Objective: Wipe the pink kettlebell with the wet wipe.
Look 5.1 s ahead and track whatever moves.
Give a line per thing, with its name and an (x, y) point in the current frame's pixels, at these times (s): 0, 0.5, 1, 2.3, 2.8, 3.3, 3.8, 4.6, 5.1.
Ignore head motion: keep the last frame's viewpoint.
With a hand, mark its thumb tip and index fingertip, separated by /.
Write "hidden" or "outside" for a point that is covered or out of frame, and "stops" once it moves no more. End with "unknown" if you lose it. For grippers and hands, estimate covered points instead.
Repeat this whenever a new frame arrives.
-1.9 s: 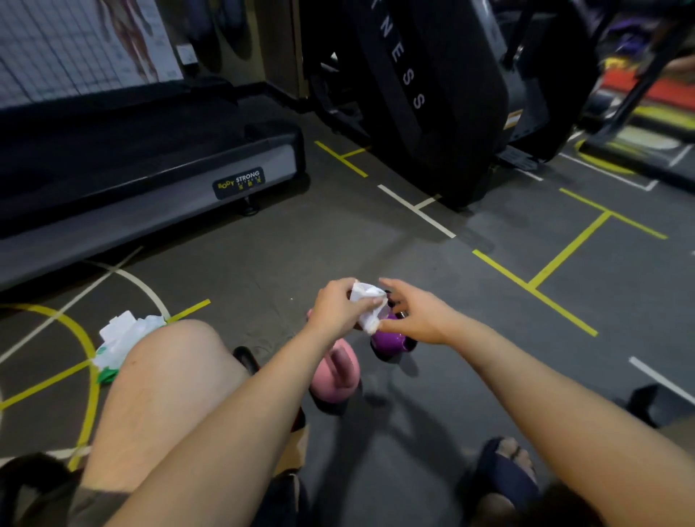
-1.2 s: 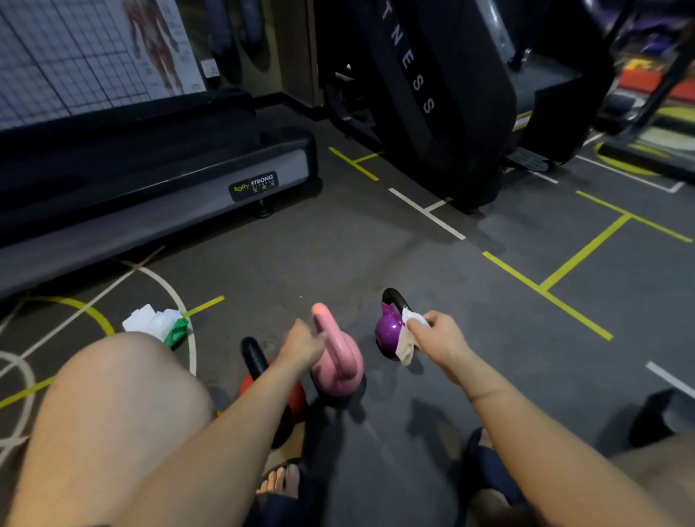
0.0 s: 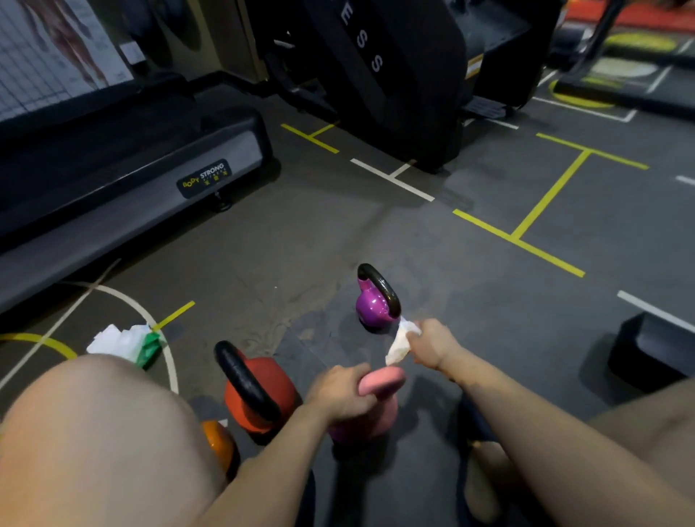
white wet wipe: (402, 341) (406, 383) (394, 372) (398, 369) (401, 372) (384, 351) (382, 342) (380, 345) (365, 349)
pink kettlebell: (368, 404) (367, 399) (362, 390) (368, 389) (371, 395) (368, 387) (362, 381) (356, 382) (351, 385)
left hand: (377, 395)/(363, 385) (371, 390)/(357, 378) (362, 373)/(345, 369) (368, 386)/(362, 379) (371, 388)/(361, 377) (371, 380)/(358, 370) (358, 371)/(351, 362) (357, 379)/(339, 361) (326, 386)/(321, 373)
right hand: (410, 334)/(408, 343) (402, 379)/(396, 385) (383, 366)/(372, 359) (400, 353)/(383, 361) (386, 357)/(385, 372) (384, 345)/(378, 337) (382, 349)/(376, 340) (382, 359)/(378, 340) (363, 370)/(355, 351)

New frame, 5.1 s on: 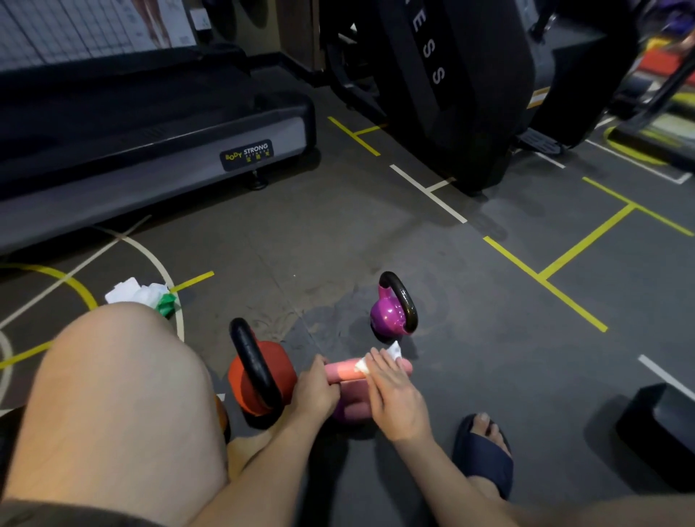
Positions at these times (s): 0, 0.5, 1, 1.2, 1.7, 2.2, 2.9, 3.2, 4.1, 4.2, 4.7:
white wet wipe: (379, 358) (399, 357) (363, 358) (383, 355) (396, 345) (367, 350) (374, 352) (397, 340) (365, 350) (370, 346) (362, 345)
pink kettlebell: (358, 390) (363, 390) (360, 388) (364, 384) (374, 379) (382, 370) (379, 371) (373, 375) (370, 370) (369, 372) (376, 369)
left hand: (333, 386)/(329, 372) (331, 383)/(330, 370) (337, 379)/(339, 368) (339, 372)/(345, 360) (356, 375)/(351, 366) (356, 383)/(359, 363) (358, 385)/(357, 366) (358, 386)/(357, 370) (351, 373)/(336, 338) (359, 371)/(320, 331) (348, 374)/(351, 344)
right hand: (373, 378)/(368, 358) (401, 364)/(393, 351) (364, 383)/(353, 361) (377, 374)/(374, 358) (396, 369)/(386, 335) (368, 386)/(353, 353) (379, 384)/(362, 352) (394, 365)/(386, 330) (378, 367)/(363, 333) (380, 362)/(369, 332) (362, 353)/(362, 319)

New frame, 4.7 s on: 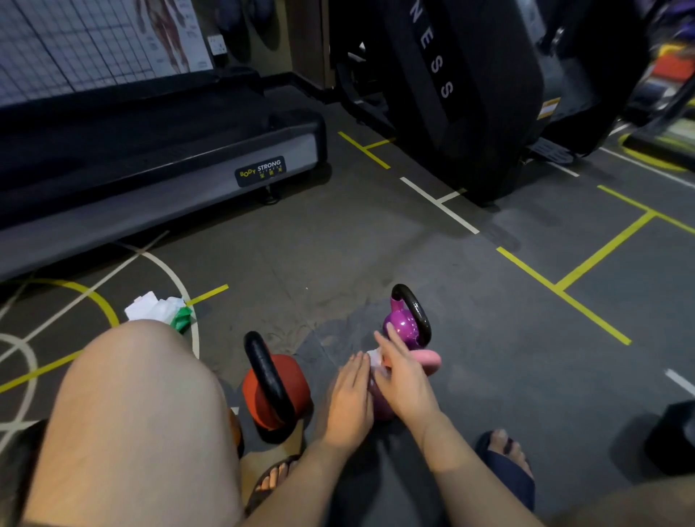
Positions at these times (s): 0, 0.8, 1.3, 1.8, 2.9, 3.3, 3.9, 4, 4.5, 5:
white wet wipe: (375, 359) (383, 358) (385, 355) (355, 373) (354, 355) (362, 349) (407, 365) (408, 363) (412, 363) (451, 384)
pink kettlebell: (390, 384) (400, 389) (401, 387) (390, 387) (391, 387) (392, 390) (392, 388) (397, 388) (399, 390) (405, 391)
left hand: (361, 388)/(364, 357) (369, 370)/(372, 350) (367, 373)/(377, 352) (362, 379)/(372, 378) (356, 374)/(362, 354) (358, 358)/(365, 348) (411, 385)/(394, 329) (393, 380)/(381, 323) (381, 373)/(385, 341) (382, 370)/(387, 340)
right hand: (375, 367)/(375, 333) (403, 378)/(410, 364) (402, 379)/(409, 368) (404, 380)/(408, 370) (402, 381)/(406, 367) (401, 377)/(410, 348) (414, 387)/(414, 342) (409, 383)/(404, 348) (419, 373)/(414, 360) (444, 378)/(436, 388)

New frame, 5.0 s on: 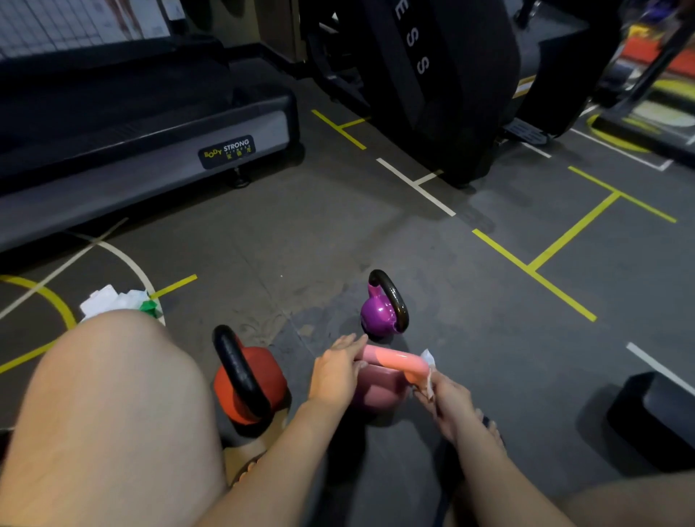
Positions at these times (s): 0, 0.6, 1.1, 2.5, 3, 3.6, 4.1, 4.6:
white wet wipe: (429, 369) (432, 363) (421, 350) hidden (351, 398) (350, 402) (384, 402) (382, 399)
pink kettlebell: (383, 379) (383, 379) (381, 378) (364, 380) stops
left hand: (359, 359)/(364, 329) (359, 357)/(365, 329) (359, 357)/(366, 329) (363, 371)/(369, 336) (342, 374)/(369, 349) (336, 380)/(369, 350) (373, 392)/(374, 349) (367, 406)/(370, 347)
right hand: (422, 364)/(414, 374) (435, 351)/(421, 374) (428, 353)/(425, 369) (376, 409)/(369, 408) (383, 408)/(367, 411) (377, 416)/(359, 410) (381, 389)/(375, 390) (383, 384)/(367, 399)

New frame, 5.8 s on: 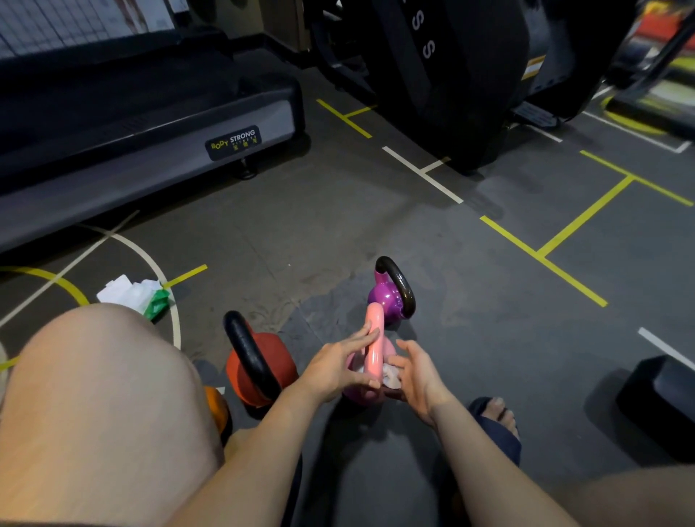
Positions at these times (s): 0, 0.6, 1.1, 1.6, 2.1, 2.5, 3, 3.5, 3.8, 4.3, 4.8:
white wet wipe: (390, 375) (390, 343) (382, 349) (361, 321) (362, 321) (365, 322) (359, 327) (380, 331) (375, 333) (369, 324) (382, 329)
pink kettlebell: (371, 359) (372, 360) (371, 358) (371, 349) (371, 351) (370, 350) (370, 348) (369, 351) (360, 351) stops
left hand: (377, 389)/(379, 329) (377, 386)/(380, 328) (379, 390)/(345, 316) (393, 364)/(370, 330) (393, 367)/(368, 318) (393, 375)/(367, 360) (391, 384)/(377, 370) (389, 378)/(377, 358) (351, 360)/(351, 327) (347, 357)/(348, 316) (349, 358)/(347, 316)
right hand: (398, 344)/(378, 360) (390, 315)/(382, 323) (392, 324)/(372, 338) (387, 307)/(382, 308) (387, 318)/(380, 317) (390, 306)/(390, 313) (388, 305)/(381, 317) (396, 308)/(384, 321) (388, 322)/(368, 325) (415, 319)/(383, 324) (416, 305)/(389, 312)

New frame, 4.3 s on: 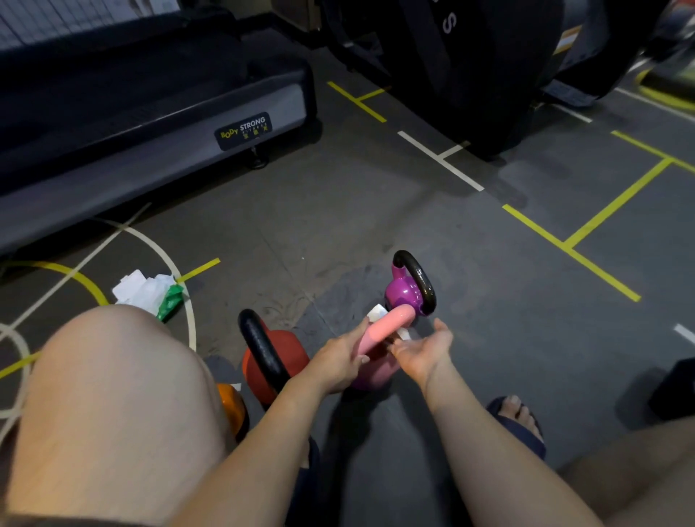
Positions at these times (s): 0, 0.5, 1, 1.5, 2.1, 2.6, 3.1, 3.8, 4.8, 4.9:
white wet wipe: (388, 323) (402, 330) (396, 333) (353, 342) (365, 369) (420, 314) (412, 321) (369, 328) (374, 347) (369, 346)
left hand: (366, 358)/(366, 315) (369, 359)/(365, 315) (357, 362)/(348, 349) (363, 365)/(348, 355) (358, 362)/(350, 344) (370, 357)/(369, 326) (365, 353)/(369, 328) (364, 360)/(344, 324) (370, 348)/(369, 316) (359, 349)/(356, 325)
right hand: (437, 318)/(403, 322) (440, 305)/(409, 312) (424, 317)/(391, 319) (365, 359)/(353, 358) (379, 380)/(378, 388) (416, 334)/(407, 330) (408, 304)/(399, 314) (371, 343)/(363, 321) (398, 348)/(389, 306) (395, 341)/(385, 308)

